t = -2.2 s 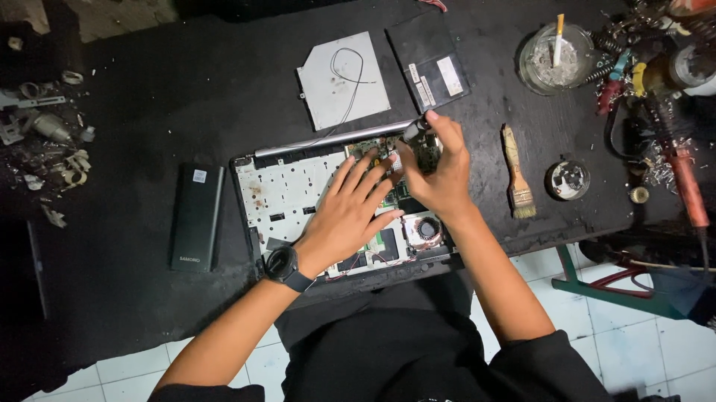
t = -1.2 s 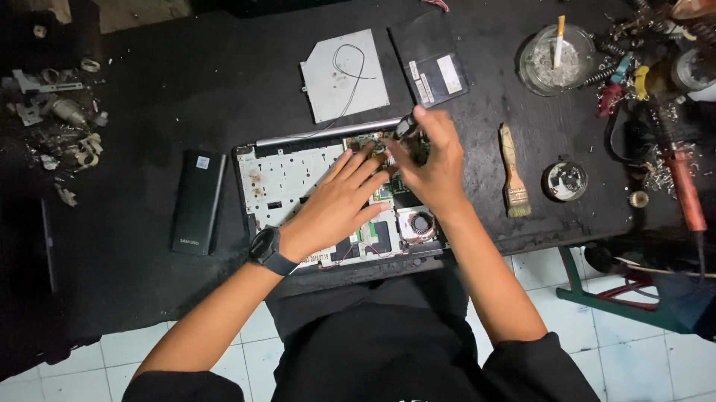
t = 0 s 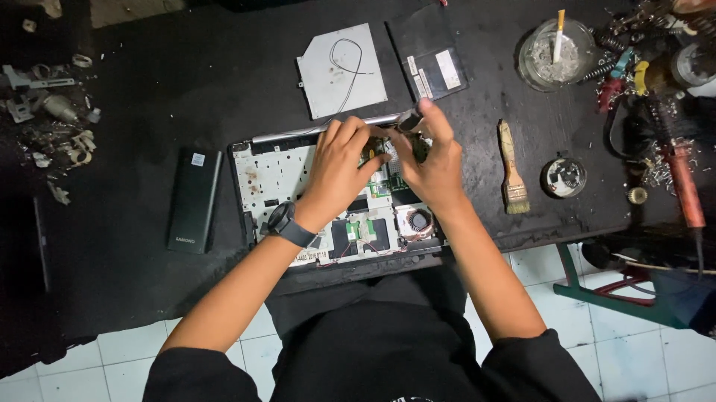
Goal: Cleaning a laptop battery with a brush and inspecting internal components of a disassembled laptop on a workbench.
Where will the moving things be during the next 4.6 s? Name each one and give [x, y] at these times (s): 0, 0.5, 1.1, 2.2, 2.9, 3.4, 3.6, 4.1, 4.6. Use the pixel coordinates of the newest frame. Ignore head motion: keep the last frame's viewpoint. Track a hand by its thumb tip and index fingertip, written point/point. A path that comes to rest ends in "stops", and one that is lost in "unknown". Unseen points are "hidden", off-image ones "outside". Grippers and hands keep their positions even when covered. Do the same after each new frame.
black and silver screwdriver: [407, 121] [411, 120] [426, 125] [493, 103] [462, 180] stops
wooden-handled paintbrush: [511, 171] [511, 171] [511, 171] [511, 171] [510, 158] [530, 157] [551, 179] [463, 162] [421, 135]
small metal heatsink plate: [393, 156] [393, 156] [393, 156] [393, 156] [398, 159] [397, 156] [391, 153] [324, 261] [315, 271]
left hand: [386, 157]/[379, 140] [390, 157]/[382, 138] [380, 141]/[380, 138] [393, 168]/[403, 143] [400, 177]/[415, 157] [398, 174]/[412, 157] [405, 173]/[400, 161] [332, 275]/[329, 254] [316, 286]/[329, 290]
right hand: [394, 133]/[424, 101] [397, 135]/[427, 104] [407, 137]/[446, 115] [459, 115]/[531, 83] [500, 187]/[529, 189] [527, 182]/[538, 185] [543, 189]/[538, 196] [448, 179]/[453, 168] [404, 152]/[411, 147]

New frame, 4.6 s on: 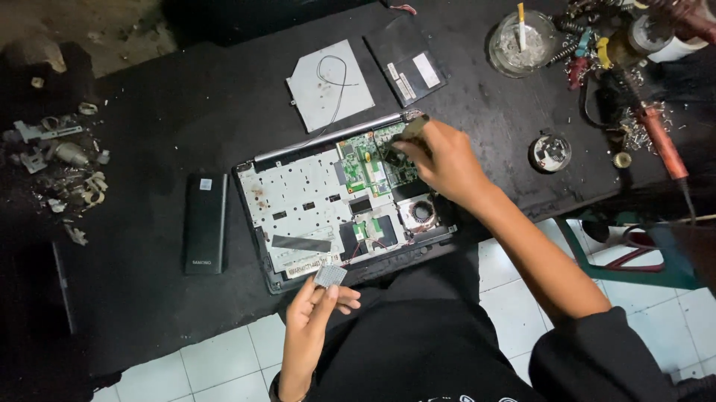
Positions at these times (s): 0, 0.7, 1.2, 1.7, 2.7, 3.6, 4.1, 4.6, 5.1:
wooden-handled paintbrush: [412, 132] [410, 143] [450, 161] [426, 230] [421, 252] [409, 279] [438, 213] [419, 256] [404, 252]
small metal heatsink plate: [330, 276] [351, 272] [366, 235] [379, 232] [373, 231] [369, 236] [358, 240] [348, 246] [353, 250]
left hand: [334, 286]/[347, 288] [354, 284]/[357, 288] [365, 254]/[375, 259] [379, 258]/[388, 240] [355, 243]/[382, 233] [352, 249]/[366, 229] [334, 241]/[357, 239] [318, 234]/[377, 230] [321, 233]/[367, 205]
right hand: [399, 148]/[405, 143] [408, 164]/[409, 159] [425, 187]/[431, 172] [399, 232]/[408, 230] [399, 238]/[407, 243] [387, 263]/[389, 261] [407, 219]/[414, 214] [380, 257]/[391, 250] [381, 249]/[381, 262]

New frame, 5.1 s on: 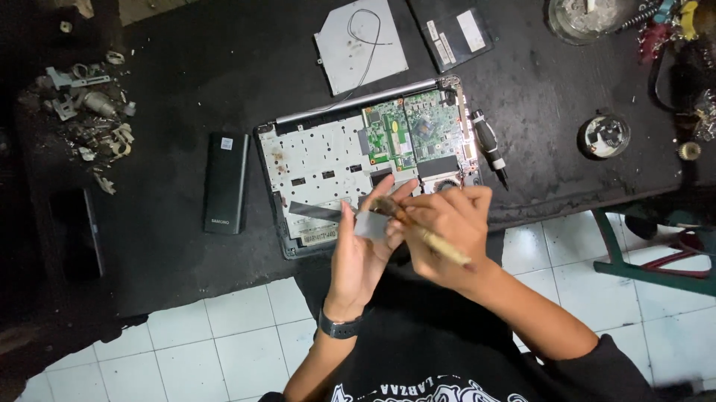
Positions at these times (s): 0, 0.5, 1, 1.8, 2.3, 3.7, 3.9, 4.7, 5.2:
wooden-handled paintbrush: [423, 233] [408, 250] [402, 259] [416, 246] [409, 231] [415, 220] [421, 230] [417, 233] [462, 227]
left hand: [338, 205]/[389, 179] [319, 207]/[402, 193] [317, 199]/[410, 188] [310, 204]/[405, 187] [301, 206]/[395, 171] [309, 204]/[401, 173] [324, 200]/[399, 175] [327, 197]/[370, 202] [360, 207]/[373, 185]
right hand: [399, 227]/[398, 242] [381, 243]/[385, 239] [385, 246]/[386, 235] [392, 252]/[405, 248] [392, 233]/[397, 240] [397, 235]/[407, 245] [400, 228]/[404, 235] [389, 241]/[392, 235] [424, 222]/[431, 226]

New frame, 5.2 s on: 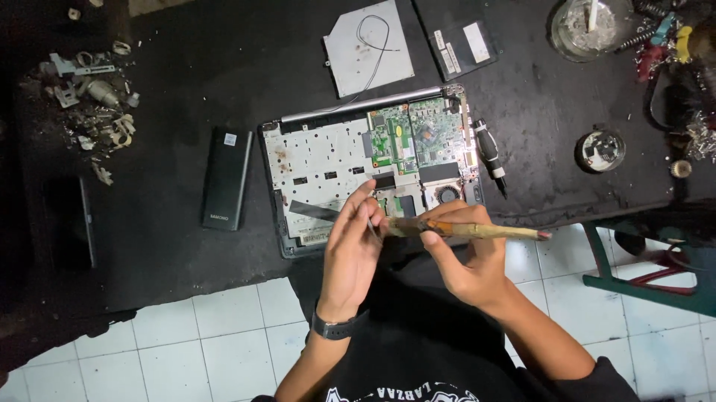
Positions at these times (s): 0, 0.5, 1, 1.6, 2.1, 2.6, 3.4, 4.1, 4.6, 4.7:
wooden-handled paintbrush: [464, 230] [444, 208] [455, 214] [473, 219] [467, 214] [467, 208] [490, 206] [419, 251] [435, 233] [443, 230]
small metal heatsink plate: [374, 230] [379, 233] [378, 215] [380, 203] [370, 206] [377, 204] [373, 210] [379, 223] [383, 215] [385, 212]
left hand: [363, 208]/[376, 187] [369, 216]/[379, 188] [361, 206]/[368, 202] [363, 211]/[357, 216] [360, 208]/[351, 201] [380, 220]/[378, 208] [376, 225]/[368, 211] [383, 240]/[372, 207] [395, 235]/[382, 210] [394, 233]/[379, 215]
right hand: [426, 224]/[434, 228] [413, 215]/[418, 217] [424, 215]/[427, 220] [434, 216]/[439, 218] [437, 209]/[440, 209] [447, 203]/[451, 200] [457, 204]/[460, 204] [397, 237]/[401, 240] [400, 219]/[411, 229] [404, 213]/[415, 228]

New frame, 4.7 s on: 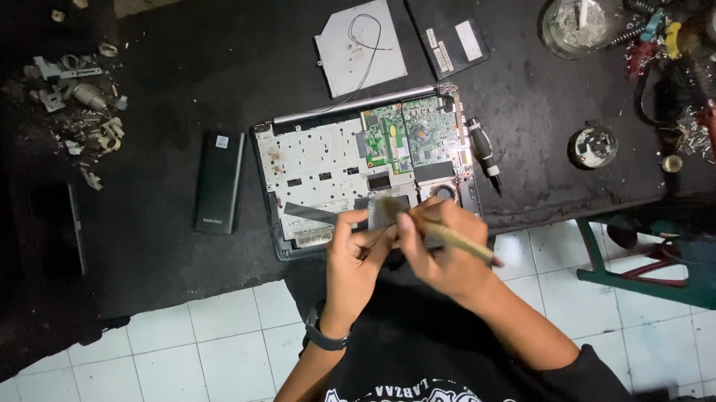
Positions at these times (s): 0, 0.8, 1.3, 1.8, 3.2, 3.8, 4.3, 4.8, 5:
wooden-handled paintbrush: [439, 230] [475, 221] [419, 236] [399, 241] [399, 258] [419, 252] [444, 220] [453, 229] [452, 227]
small metal heatsink plate: [380, 213] [359, 206] [365, 222] [362, 223] [361, 223] [355, 222] [363, 229] [365, 228] [359, 228]
left hand: [390, 234]/[375, 216] [372, 226]/[363, 196] [340, 212]/[384, 182] [324, 206]/[378, 176] [326, 216]/[378, 186] [331, 212]/[359, 206] [349, 211]/[354, 232] [347, 215]/[347, 221] [342, 215]/[340, 223]
right hand: [400, 214]/[411, 229] [437, 212]/[447, 218] [385, 236]/[396, 233] [377, 239]/[385, 239] [372, 238]/[380, 238] [386, 253]/[391, 249] [406, 225]/[409, 233] [417, 224]/[418, 225] [414, 225]/[416, 232]

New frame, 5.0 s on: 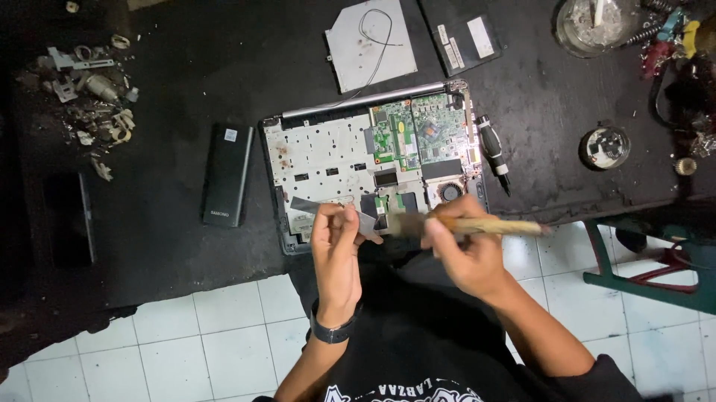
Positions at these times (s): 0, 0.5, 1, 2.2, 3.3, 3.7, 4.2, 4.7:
wooden-handled paintbrush: [461, 226] [467, 243] [451, 241] [504, 288] [579, 135] [594, 134] [565, 150] [597, 139]
small metal heatsink plate: [366, 224] [372, 215] [365, 215] [449, 13] [439, 19] stops
left hand: [350, 211]/[347, 219] [360, 211]/[350, 220] [358, 212]/[361, 203] [444, 21]/[440, 24] [384, 289]/[389, 295] [380, 265]/[377, 263] [374, 256]/[372, 255] [364, 263]/[364, 259]
right hand: [422, 223]/[424, 230] [437, 227]/[437, 233] [416, 234]/[417, 242] [487, 278]/[488, 285] [579, 162]/[571, 164] [582, 149]/[574, 140] [558, 157]/[555, 148] [586, 149]/[582, 145]

